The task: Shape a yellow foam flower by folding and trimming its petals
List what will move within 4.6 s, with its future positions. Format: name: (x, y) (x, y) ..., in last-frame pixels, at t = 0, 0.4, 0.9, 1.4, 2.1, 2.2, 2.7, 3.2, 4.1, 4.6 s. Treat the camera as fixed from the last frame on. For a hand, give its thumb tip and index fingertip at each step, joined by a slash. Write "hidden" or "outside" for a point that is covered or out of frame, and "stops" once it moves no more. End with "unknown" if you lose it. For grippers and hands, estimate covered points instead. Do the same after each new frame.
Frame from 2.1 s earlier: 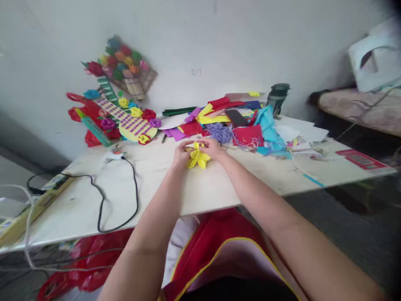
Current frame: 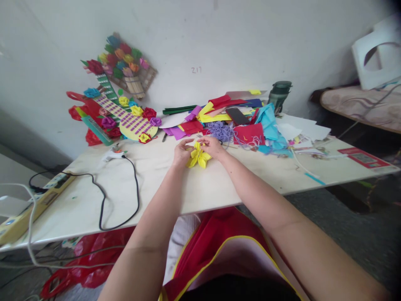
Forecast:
left hand: (196, 150)/(194, 141) (197, 149)/(194, 141) (197, 149)/(194, 141) (197, 150)/(194, 142) (196, 149)/(192, 142) (195, 149)/(191, 143) (195, 149)/(192, 147) (196, 149)/(192, 143) (196, 151)/(195, 149) (198, 151)/(194, 147)
right hand: (201, 147)/(195, 143) (201, 147)/(200, 144) (202, 147)/(199, 146) stops

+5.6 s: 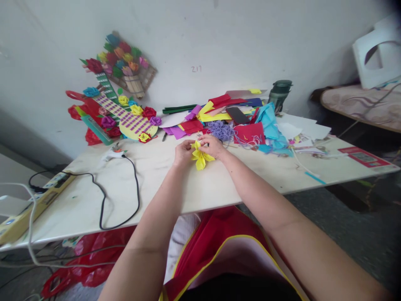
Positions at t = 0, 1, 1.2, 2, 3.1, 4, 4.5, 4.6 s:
left hand: (199, 149)/(196, 143) (197, 143)/(195, 143) (203, 150)/(195, 146) (203, 152)/(197, 148) (200, 152)/(196, 150) (201, 154)/(199, 151) stops

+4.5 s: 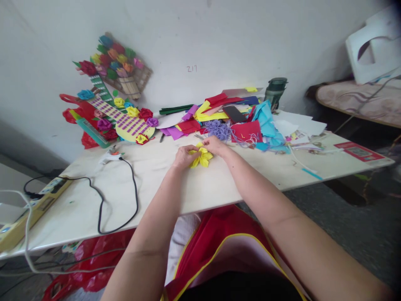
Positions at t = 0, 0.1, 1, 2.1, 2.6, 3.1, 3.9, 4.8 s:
yellow foam flower: (201, 156) (201, 156) (202, 155) (201, 154) (197, 153) (197, 152) (197, 155) (196, 149)
right hand: (201, 148)/(203, 150) (201, 149)/(203, 150) (201, 148)/(204, 151) (201, 146)/(198, 146) (200, 147)/(196, 146) (198, 149)/(198, 149) (198, 150)/(196, 152) (203, 140)/(199, 135)

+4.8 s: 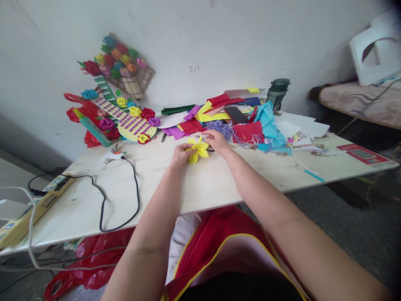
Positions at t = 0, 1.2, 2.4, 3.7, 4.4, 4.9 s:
right hand: (205, 140)/(200, 135) (203, 136)/(204, 141) (198, 145)/(200, 146) (204, 134)/(200, 141) (203, 141)/(199, 141) (201, 141)/(200, 141)

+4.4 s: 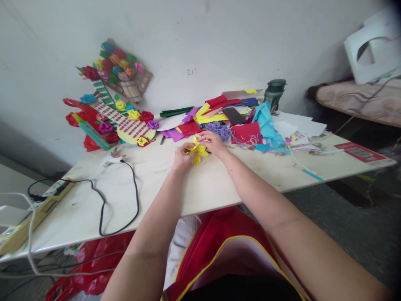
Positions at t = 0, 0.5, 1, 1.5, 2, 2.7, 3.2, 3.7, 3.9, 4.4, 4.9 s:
left hand: (198, 151)/(194, 148) (198, 151)/(195, 149) (198, 153)/(196, 149) (199, 152)/(197, 150) (198, 153)/(197, 150) (188, 140)/(189, 140) (200, 149)/(194, 150) (198, 152)/(194, 153) stops

